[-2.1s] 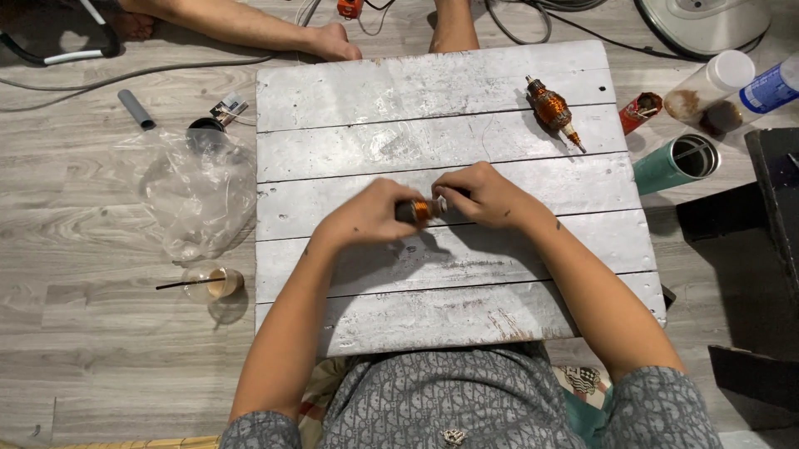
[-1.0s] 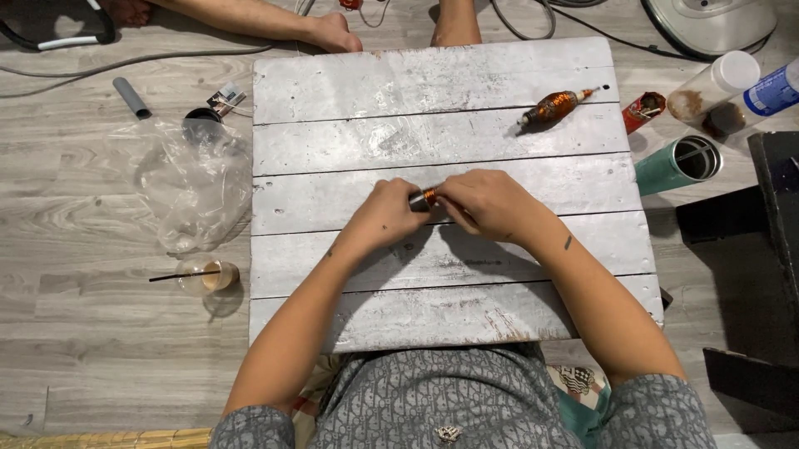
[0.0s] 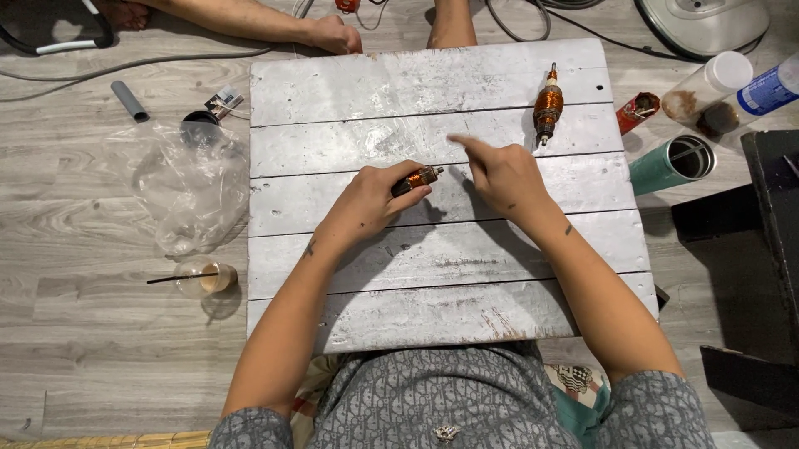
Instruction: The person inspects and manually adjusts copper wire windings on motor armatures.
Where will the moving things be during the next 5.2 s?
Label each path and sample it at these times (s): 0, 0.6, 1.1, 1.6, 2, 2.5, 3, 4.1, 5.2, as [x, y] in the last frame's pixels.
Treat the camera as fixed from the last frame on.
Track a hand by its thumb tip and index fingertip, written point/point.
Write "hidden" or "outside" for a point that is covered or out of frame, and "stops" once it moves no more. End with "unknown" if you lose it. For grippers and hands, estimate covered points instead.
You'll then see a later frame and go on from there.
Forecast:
slim dark armature with copper winding: [411, 182] [412, 181] [414, 182] [386, 159] [396, 190] [406, 189] [413, 202] [406, 188] [417, 222]
left hand: [426, 189]/[426, 176] [424, 191]/[418, 177] [425, 196]/[419, 179] [400, 171]/[393, 155] [411, 206]/[409, 195] [418, 204]/[405, 190] [426, 220]/[423, 210] [422, 204]/[411, 206] [423, 240]/[410, 238]
right hand: [472, 154]/[453, 141] [441, 183]/[448, 189] [434, 189]/[423, 187] [433, 190]/[422, 192] [439, 192]/[428, 199] [437, 193]/[444, 202] [444, 198]/[446, 203] [437, 194]/[439, 202] [440, 185]/[438, 193]

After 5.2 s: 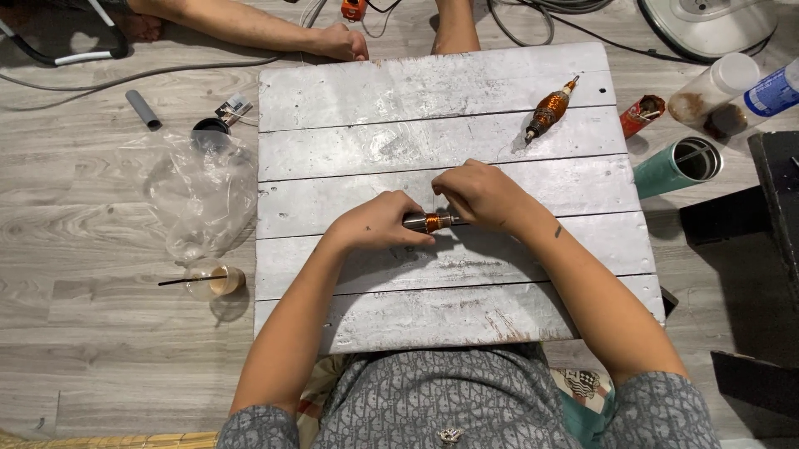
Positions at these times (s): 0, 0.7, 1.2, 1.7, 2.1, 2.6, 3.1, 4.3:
slim dark armature with copper winding: [422, 223] [412, 197] [421, 221] [420, 217] [415, 207] [411, 186] [422, 214] [413, 183]
left hand: [428, 241]/[416, 239] [424, 215]/[407, 221] [425, 239]/[415, 234] [421, 235]/[413, 232] [420, 225]/[411, 224] [423, 204]/[418, 199] [421, 232]/[416, 226] [424, 198]/[417, 196]
right hand: [445, 186]/[443, 194] [439, 211]/[442, 211] [439, 199]/[443, 205] [436, 205]/[444, 209] [437, 212]/[444, 213] [441, 201]/[441, 205] [446, 189]/[451, 196] [439, 190]/[437, 186]

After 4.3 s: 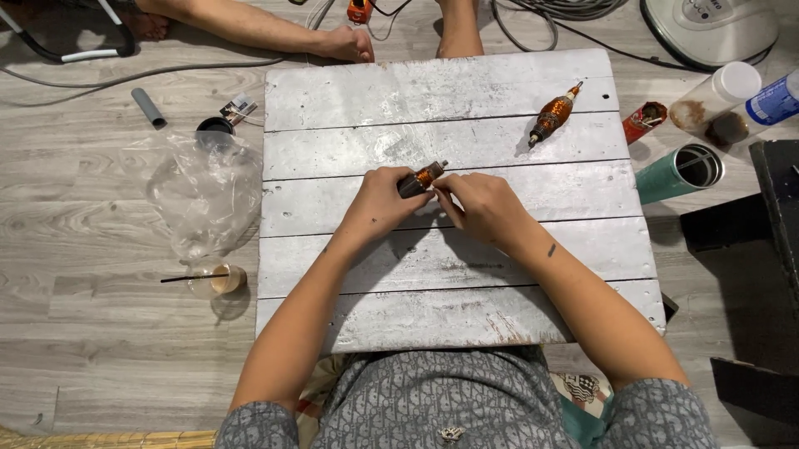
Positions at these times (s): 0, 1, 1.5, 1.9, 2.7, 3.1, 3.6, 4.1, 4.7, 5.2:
slim dark armature with copper winding: [416, 182] [409, 178] [423, 208] [421, 198] [408, 173] [421, 208] [415, 193] [417, 181] [436, 232] [409, 181]
left hand: [427, 198]/[419, 195] [427, 192]/[425, 186] [427, 230]/[419, 218] [423, 216]/[416, 202] [422, 188]/[412, 181] [434, 228]/[422, 211] [427, 211]/[418, 204] [427, 192]/[427, 201] [447, 238]/[419, 252] [430, 207]/[412, 208]
right hand: [441, 189]/[439, 185] [442, 186]/[436, 185] [451, 183]/[453, 192] [442, 185]/[441, 188] [439, 187]/[432, 188] [451, 186]/[444, 185] [441, 192]/[442, 200] [443, 190]/[447, 199] [454, 175]/[449, 183] [450, 190]/[449, 199]

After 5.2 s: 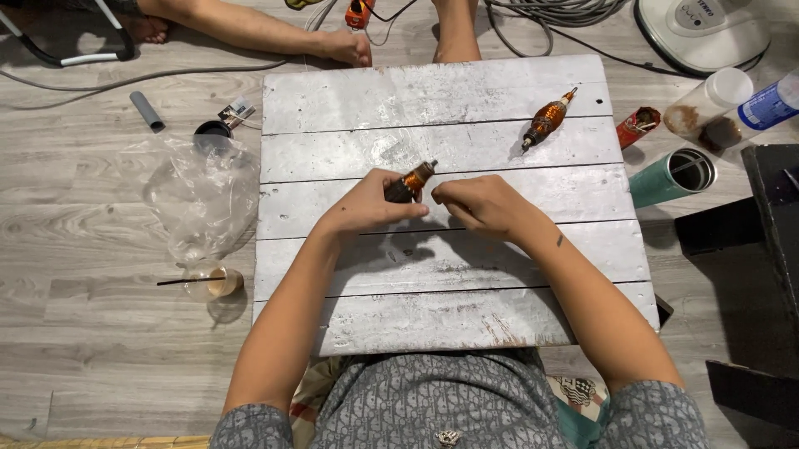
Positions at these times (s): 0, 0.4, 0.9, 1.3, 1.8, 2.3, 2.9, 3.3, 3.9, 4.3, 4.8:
slim dark armature with copper winding: [407, 186] [425, 231] [412, 185] [427, 200] [436, 224] [425, 190] [420, 175] [392, 153] [354, 134] stops
bulky copper-wound armature: [547, 121] [547, 121] [547, 121] [547, 121] [547, 121] [547, 121] [520, 141] [518, 137] [481, 151] [487, 151] [492, 152]
left hand: [428, 211]/[410, 212] [438, 257]/[412, 255] [434, 203]/[413, 212] [450, 221]/[429, 225] [447, 247]/[417, 249] [445, 205]/[428, 212] [434, 171]/[432, 193] [399, 146]/[407, 165] [355, 122]/[369, 142] stops
right hand: [447, 195]/[446, 203] [442, 196]/[442, 205] [442, 192]/[447, 200] [455, 189]/[454, 197] [447, 191]/[444, 199] [449, 193]/[451, 194] [524, 162]/[508, 117] [514, 151]/[505, 116] [494, 150]/[478, 136] [497, 142]/[480, 134] [508, 144]/[489, 132]

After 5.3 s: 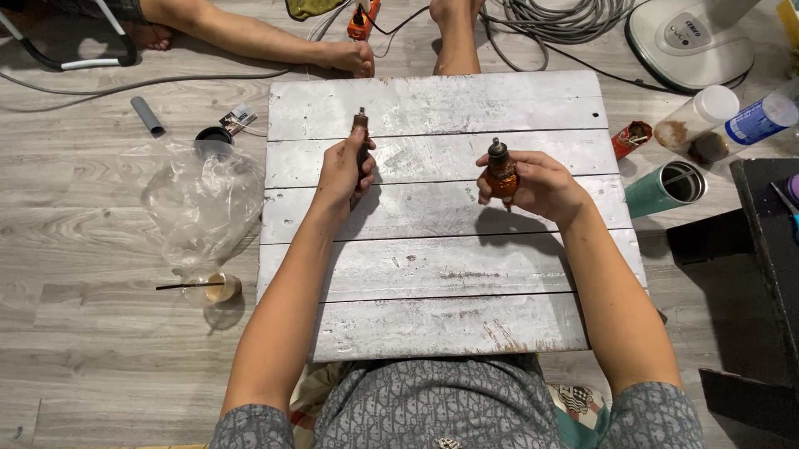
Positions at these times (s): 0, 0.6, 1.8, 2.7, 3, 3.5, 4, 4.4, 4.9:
slim dark armature with copper winding: [360, 141] [325, 126] [305, 127] [305, 128] [299, 126] [275, 123] [282, 118] [278, 117] [315, 120]
bulky copper-wound armature: [502, 176] [488, 182] [555, 165] [581, 109] [586, 107] [560, 167] [569, 145] [570, 132] [560, 137]
left hand: [358, 127]/[371, 149] [321, 114]/[340, 132] [295, 112]/[317, 126] [294, 111]/[317, 127] [289, 111]/[309, 126] [266, 108]/[288, 122] [276, 107]/[299, 121] [272, 106]/[294, 121] [320, 114]/[337, 136]
right hand: [518, 164]/[480, 159] [481, 188]/[480, 162] [562, 172]/[540, 152] [595, 101]/[586, 90] [598, 107]/[587, 91] [564, 185]/[540, 158] [568, 158]/[555, 135] [559, 140]/[576, 123] [541, 139]/[568, 114]

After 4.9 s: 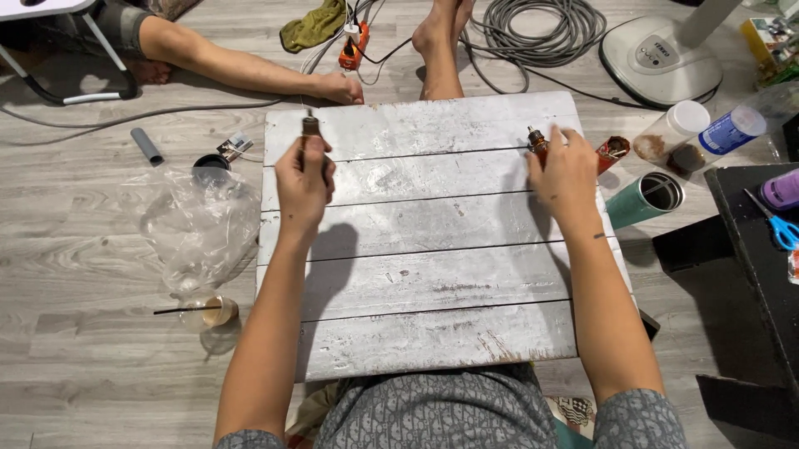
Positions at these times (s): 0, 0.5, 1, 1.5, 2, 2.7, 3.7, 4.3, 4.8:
slim dark armature with copper winding: [311, 141] [396, 204] [421, 249] [397, 227] [400, 220] [415, 240] [405, 203] [373, 187] [321, 164]
bulky copper-wound armature: [543, 152] [549, 155] [549, 155] [549, 155] [549, 155] [549, 155] [515, 170] [522, 164] [521, 163]
left hand: [315, 135]/[331, 155] [415, 200]/[403, 218] [418, 265]/[412, 249] [408, 246]/[400, 243] [408, 239]/[399, 238] [416, 259]/[400, 251] [422, 199]/[414, 227] [370, 172]/[386, 194] [316, 151]/[337, 172]
right hand: [526, 154]/[550, 130] [420, 210]/[424, 224] [434, 220]/[435, 222] [426, 230]/[423, 234] [423, 224]/[427, 231] [428, 210]/[428, 216] [514, 193]/[506, 150] [518, 183]/[510, 152] [520, 179]/[517, 148]

